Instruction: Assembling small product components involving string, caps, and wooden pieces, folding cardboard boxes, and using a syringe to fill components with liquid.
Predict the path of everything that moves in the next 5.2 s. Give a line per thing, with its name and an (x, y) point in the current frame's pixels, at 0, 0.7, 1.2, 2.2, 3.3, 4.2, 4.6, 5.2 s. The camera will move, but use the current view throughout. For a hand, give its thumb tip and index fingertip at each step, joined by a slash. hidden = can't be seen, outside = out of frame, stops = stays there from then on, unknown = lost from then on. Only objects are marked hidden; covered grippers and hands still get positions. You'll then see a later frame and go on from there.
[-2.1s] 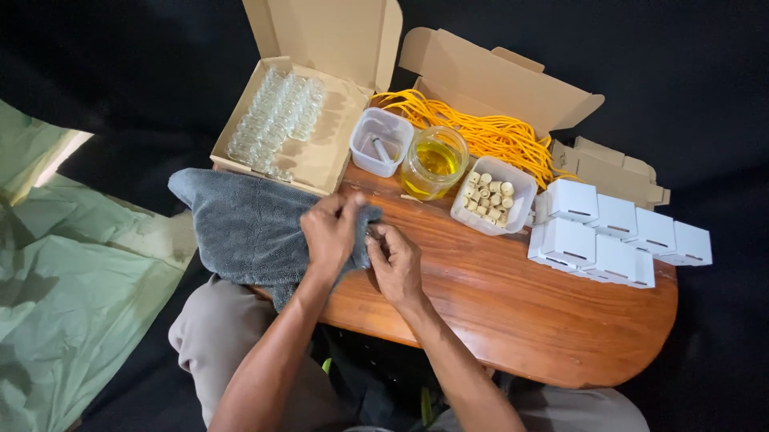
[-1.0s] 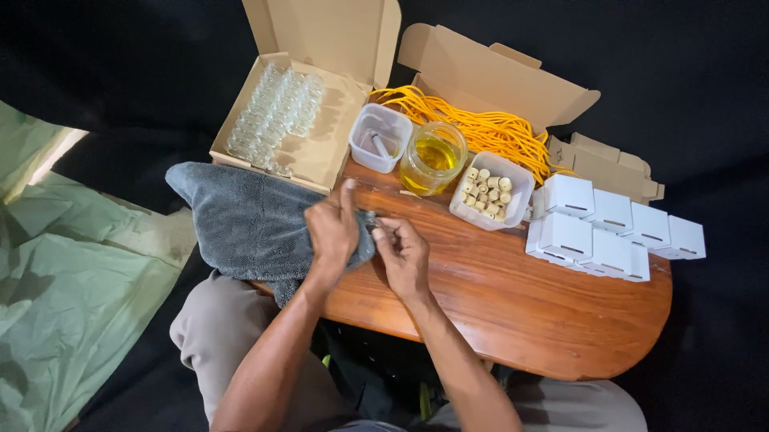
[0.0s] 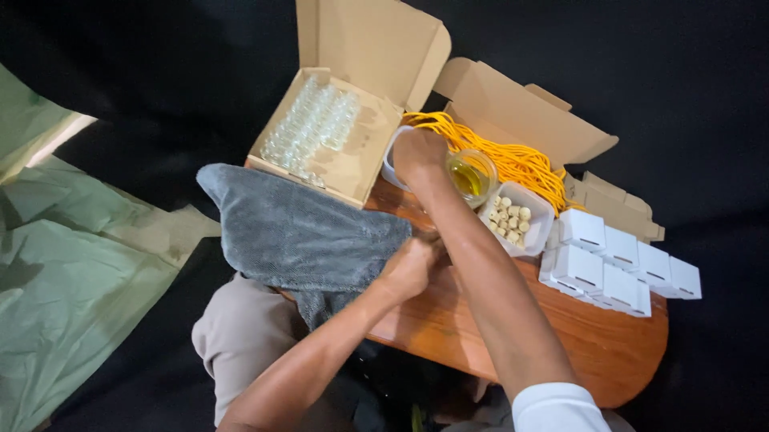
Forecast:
small clear glass bottle: (434, 241) (447, 247) stops
plastic syringe: (446, 162) (503, 156) (492, 174) (475, 176) (476, 172) (483, 170) (486, 164) (497, 157)
left hand: (439, 254)/(444, 252) (468, 240)/(459, 233) (476, 185)/(481, 165) (467, 179)/(469, 168) (462, 179)/(452, 179) (466, 178)/(451, 177) (467, 173)/(457, 175) (474, 164)/(477, 154)
right hand: (405, 146)/(403, 152) (508, 164)/(503, 152) (487, 177)/(496, 168) (485, 170)/(483, 169) (492, 168)/(492, 167) (506, 158)/(509, 160) (511, 154)/(516, 154) (493, 160)/(512, 125)

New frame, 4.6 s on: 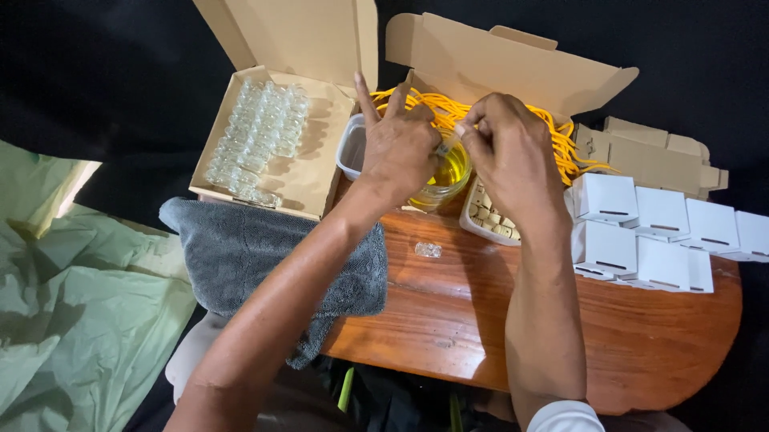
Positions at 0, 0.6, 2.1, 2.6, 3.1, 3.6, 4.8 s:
small clear glass bottle: (428, 250) (428, 250) (458, 274) (462, 279) (469, 287) stops
plastic syringe: (449, 142) (453, 134) (514, 275) (518, 273) (517, 279) stops
left hand: (433, 155)/(423, 159) (431, 145)/(434, 131) (462, 287)/(458, 269) (469, 290)/(468, 275) (471, 298)/(472, 281) (473, 301)/(475, 286) (468, 299)/(473, 283)
right hand: (469, 127)/(475, 126) (448, 139)/(463, 87) (527, 273)/(562, 237) (520, 265)/(590, 233) (512, 274)/(579, 234) (511, 273)/(576, 241) (512, 274)/(574, 250)

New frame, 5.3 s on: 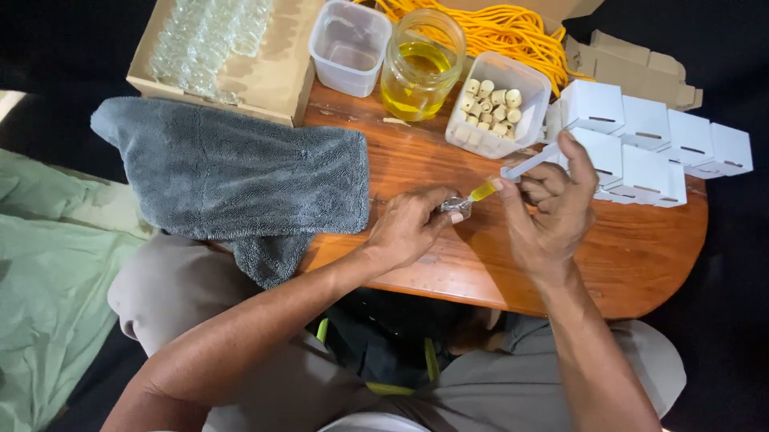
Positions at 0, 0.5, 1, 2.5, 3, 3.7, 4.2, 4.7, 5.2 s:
right hand: (504, 180)/(571, 138) (505, 183)/(561, 141) (499, 187)/(550, 138) (507, 184)/(556, 135) (504, 186)/(552, 137) (508, 189)/(557, 139) (505, 193)/(556, 148) stops

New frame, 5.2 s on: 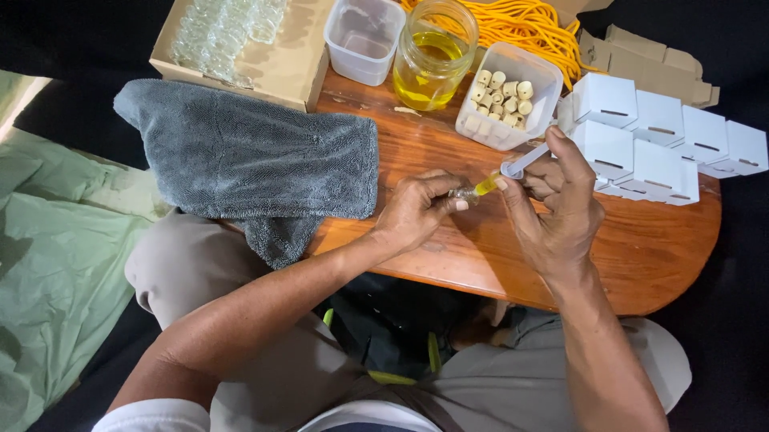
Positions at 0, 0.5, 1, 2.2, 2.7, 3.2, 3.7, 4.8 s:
right hand: (510, 178)/(559, 132) (516, 180)/(561, 134) (515, 178)/(559, 132) (513, 177)/(550, 135) (516, 179)/(549, 139) (515, 178)/(546, 139) (515, 177)/(546, 141) (514, 178)/(539, 144)

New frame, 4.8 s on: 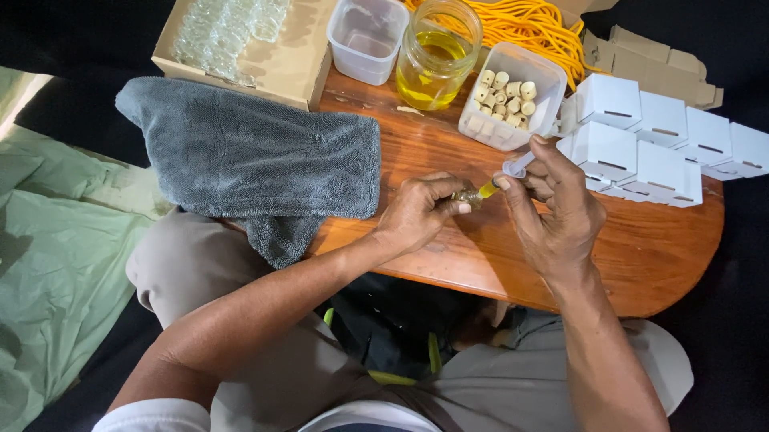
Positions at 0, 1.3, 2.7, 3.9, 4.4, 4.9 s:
small clear glass bottle: (466, 198) (466, 198) (467, 197) (449, 164) (441, 160) (441, 160)
plastic syringe: (506, 176) (504, 176) (499, 179) (524, 169) (517, 172) (524, 176)
grey towel: (260, 160) (260, 160) (260, 160) (260, 160) (260, 160) (241, 155)
left hand: (472, 207)/(471, 199) (469, 205)/(471, 197) (470, 205)/(470, 197) (445, 170)/(452, 154) (426, 167)/(423, 116) (361, 164)/(355, 155)
right hand: (518, 178)/(543, 145) (514, 177)/(536, 146) (508, 175)/(520, 153) (543, 157)/(563, 136) (537, 166)/(553, 135) (539, 171)/(549, 146)

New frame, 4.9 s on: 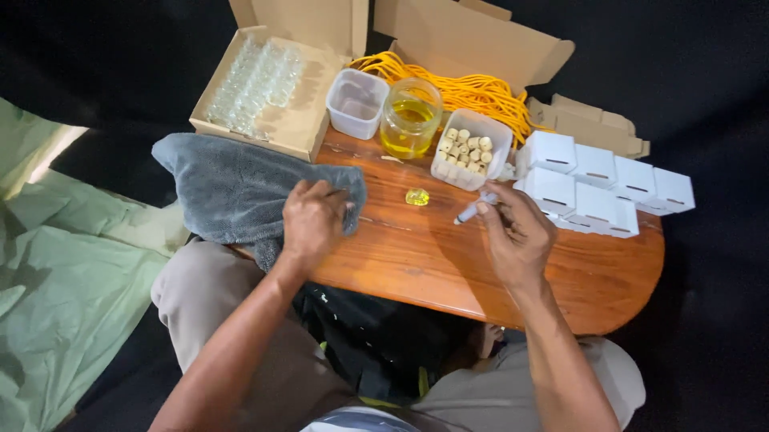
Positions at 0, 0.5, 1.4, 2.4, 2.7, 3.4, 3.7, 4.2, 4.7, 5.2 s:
small clear glass bottle: (417, 197) (417, 197) (417, 197) (417, 197) (417, 197) (417, 197) (417, 197) (419, 198) (423, 218) (440, 236)
plastic syringe: (476, 208) (476, 192) (426, 96) (422, 107) (424, 102) (429, 88) (430, 86) (452, 100) (478, 188) (488, 213)
left hand: (351, 201)/(347, 193) (338, 223)/(361, 203) (425, 113)/(415, 114) (404, 106)/(403, 101) (415, 109)/(401, 110) (425, 105)/(428, 97) (421, 104)/(423, 103) (421, 199)/(409, 176) (422, 227)/(425, 214) (439, 245)/(445, 229)
right hand: (488, 203)/(493, 184) (482, 188)/(490, 175) (430, 97)/(425, 88) (430, 97)/(433, 105) (436, 88)/(431, 90) (455, 68)/(446, 60) (428, 81)/(435, 60) (451, 95)/(462, 60) (484, 179)/(512, 143) (497, 209)/(522, 184)

